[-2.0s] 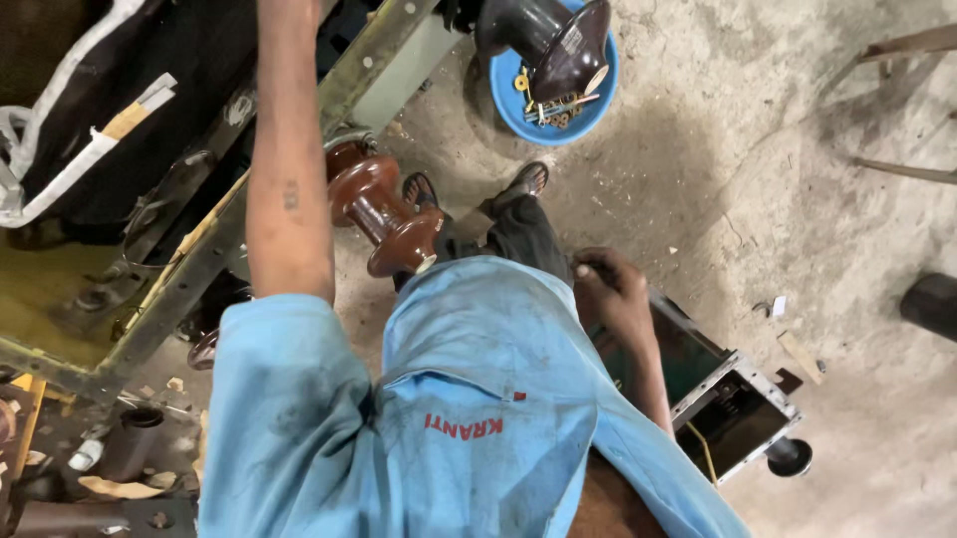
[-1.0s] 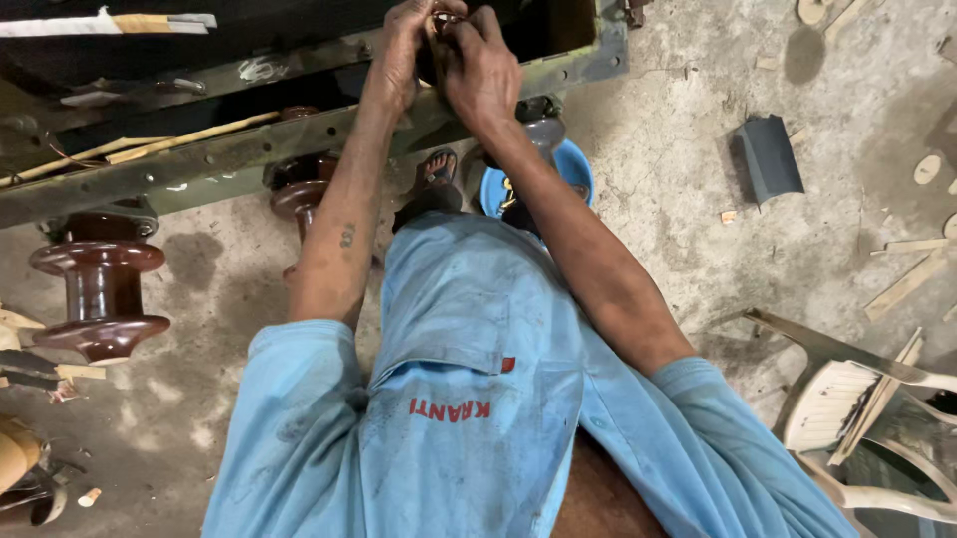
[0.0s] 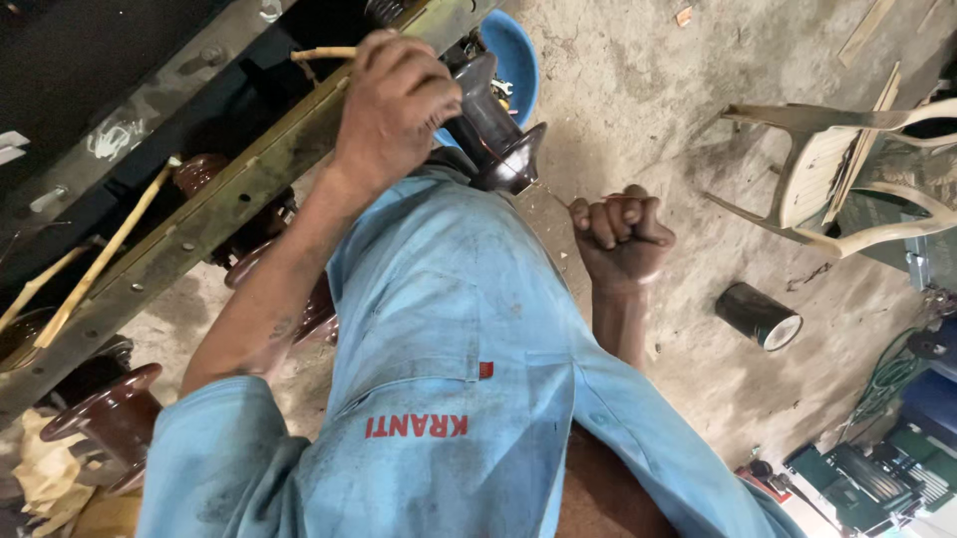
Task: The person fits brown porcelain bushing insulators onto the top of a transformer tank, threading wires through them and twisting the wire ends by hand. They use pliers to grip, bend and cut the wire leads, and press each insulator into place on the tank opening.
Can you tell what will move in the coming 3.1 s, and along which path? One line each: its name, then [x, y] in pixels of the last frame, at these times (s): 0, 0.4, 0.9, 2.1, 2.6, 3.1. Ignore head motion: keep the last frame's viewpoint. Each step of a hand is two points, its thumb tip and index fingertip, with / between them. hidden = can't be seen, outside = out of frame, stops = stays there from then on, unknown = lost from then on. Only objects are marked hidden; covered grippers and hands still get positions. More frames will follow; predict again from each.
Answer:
copper lead wire with tan sleeve: [434, 97] [447, 130] [466, 127] [512, 199] [419, 202] [419, 202]
copper lead wire with tan sleeve: [105, 254] [105, 254] [105, 254] hidden hidden [121, 359]
left hand: [458, 115]/[449, 104] [483, 162]/[452, 147] [490, 165]/[456, 152] [453, 170]/[450, 135] unknown
right hand: [674, 196]/[643, 217] [603, 206]/[585, 226] [589, 124]/[571, 143] [592, 207]/[586, 217] [538, 236]/[533, 237] [407, 280]/[392, 267]

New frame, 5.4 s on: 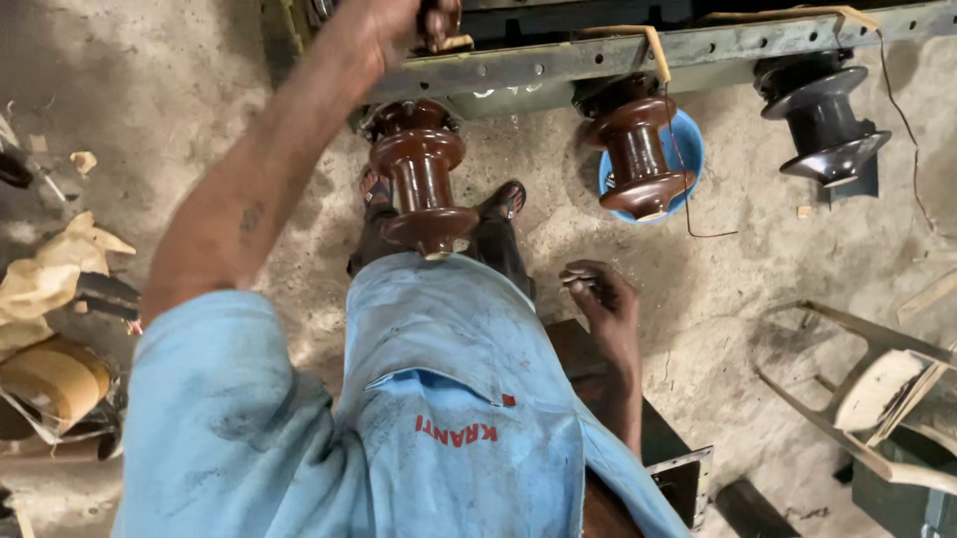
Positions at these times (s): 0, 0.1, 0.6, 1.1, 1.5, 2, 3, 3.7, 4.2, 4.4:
copper lead wire with tan sleeve: [446, 36] [438, 41] [439, 46] [446, 70] [450, 76] [456, 113] [402, 176] [409, 204] [422, 196] [397, 161]
left hand: outside outside/[442, 3] [400, 7]/[433, 27] [414, 30]/[456, 47] [410, 55]/[468, 49] [455, 69]/[456, 84] [400, 152]/[411, 141] [423, 232]/[423, 232] [427, 205]/[430, 202] [410, 195]/[409, 187]
right hand: [574, 284]/[573, 268] [532, 267]/[532, 250] [467, 56]/[475, 57] [494, 87]/[489, 91] [457, 98]/[462, 98] [454, 248]/[466, 245] [385, 415]/[377, 438] [475, 322]/[476, 348] [412, 235]/[432, 226] [417, 236]/[432, 234]

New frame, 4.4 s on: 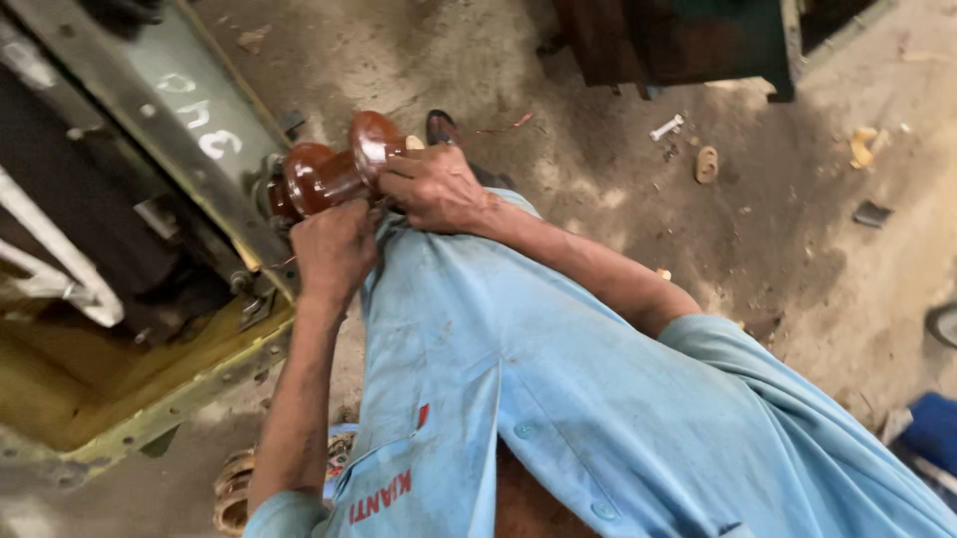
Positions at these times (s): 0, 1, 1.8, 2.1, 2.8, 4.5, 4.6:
copper lead wire with tan sleeve: [344, 232] [319, 217] [267, 234] [276, 226] [243, 259] stops
left hand: [368, 213]/[361, 216] [349, 173]/[336, 198] [343, 158]/[312, 148] [314, 236]/[274, 228] [116, 447]/[98, 446] outside unknown
right hand: [399, 201]/[390, 191] [387, 161]/[387, 147] [366, 159]/[331, 147] [369, 154]/[360, 130] [383, 123]/[384, 104] [414, 425]/[424, 412] [409, 426]/[419, 413]

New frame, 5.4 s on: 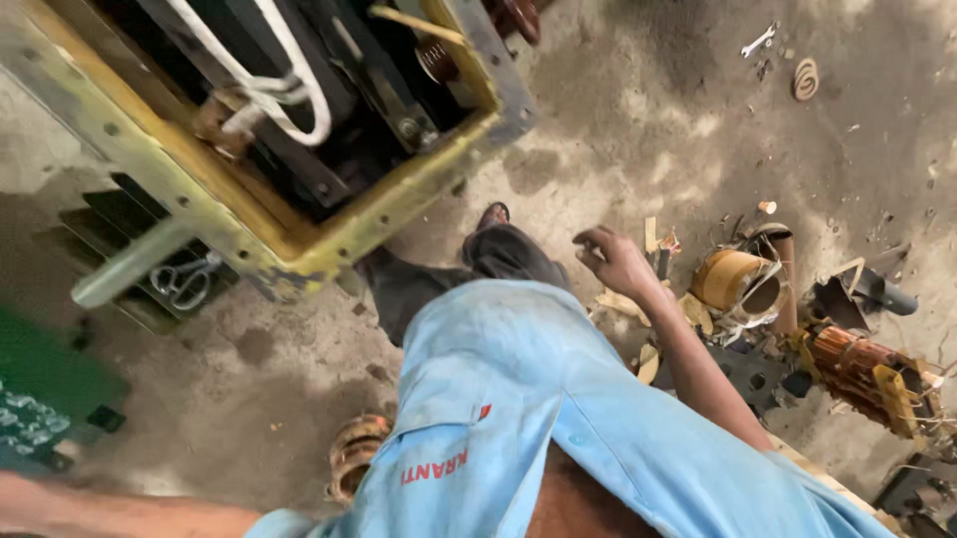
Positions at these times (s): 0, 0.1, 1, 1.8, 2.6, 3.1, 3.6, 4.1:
copper lead wire with tan sleeve: [434, 30] [434, 30] [443, 58] [495, 42] [469, 68] [459, 46] hidden hidden
orange-handled long-nose pliers: hidden hidden [675, 59] [564, 29] [593, 33] outside outside outside
right hand: [578, 254]/[576, 243] [591, 235]/[586, 219] [663, 111]/[649, 84] [566, 71]/[551, 65] [571, 53]/[577, 69] outside outside outside

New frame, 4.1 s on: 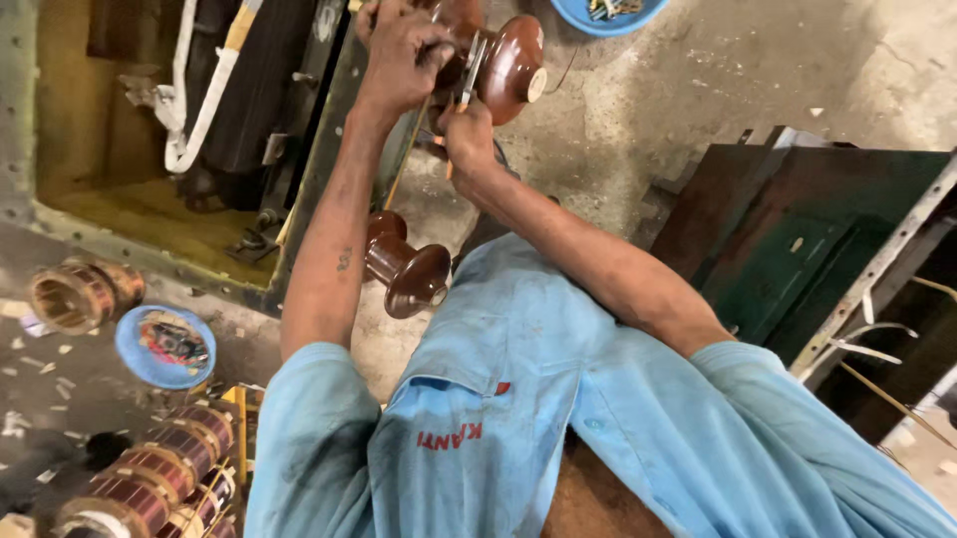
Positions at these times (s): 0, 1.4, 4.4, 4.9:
orange-handled long-nose pliers: [465, 97] [673, 40] hidden hidden
right hand: [437, 100]/[430, 89] [654, 45]/[643, 10] unknown

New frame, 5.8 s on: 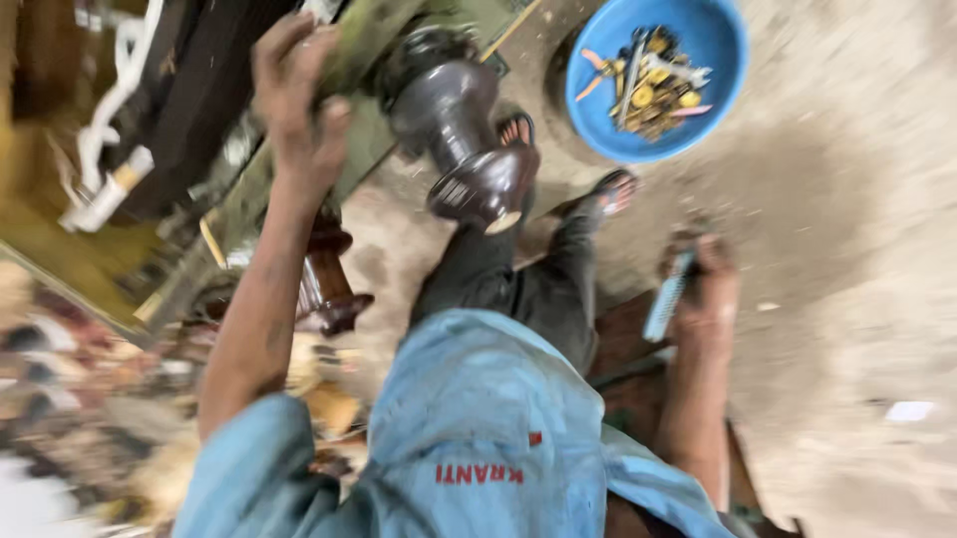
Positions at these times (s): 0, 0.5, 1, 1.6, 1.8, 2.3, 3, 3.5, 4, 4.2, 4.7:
copper lead wire with tan sleeve: hidden [373, 16] [322, 19] [312, 55] [306, 61] [321, 73] [338, 95] [314, 128] [288, 14] [282, 29] [288, 28]
blue hacksaw-blade knife: [670, 291] [544, 242] outside [343, 68] [369, 29] [345, 67] [380, 148] [364, 139] [354, 6] [285, 33] [315, 26]
left hand: [343, 97]/[329, 39] outside [338, 13]/[357, 35] [320, 52]/[342, 34] [310, 63]/[326, 38] [322, 77]/[338, 62] [335, 94]/[338, 108] [343, 126]/[340, 130] [285, 9]/outside [271, 39]/[289, 10] [279, 26]/outside
right hand: [709, 233]/[696, 216] [567, 177]/[562, 155] [301, 5]/outside [348, 40]/[353, 44] [357, 18]/[362, 19] [345, 42]/[346, 48] [358, 92]/[362, 108] [360, 113]/[372, 150] [354, 18]/outside [288, 49]/[273, 30] [307, 30]/[302, 19]

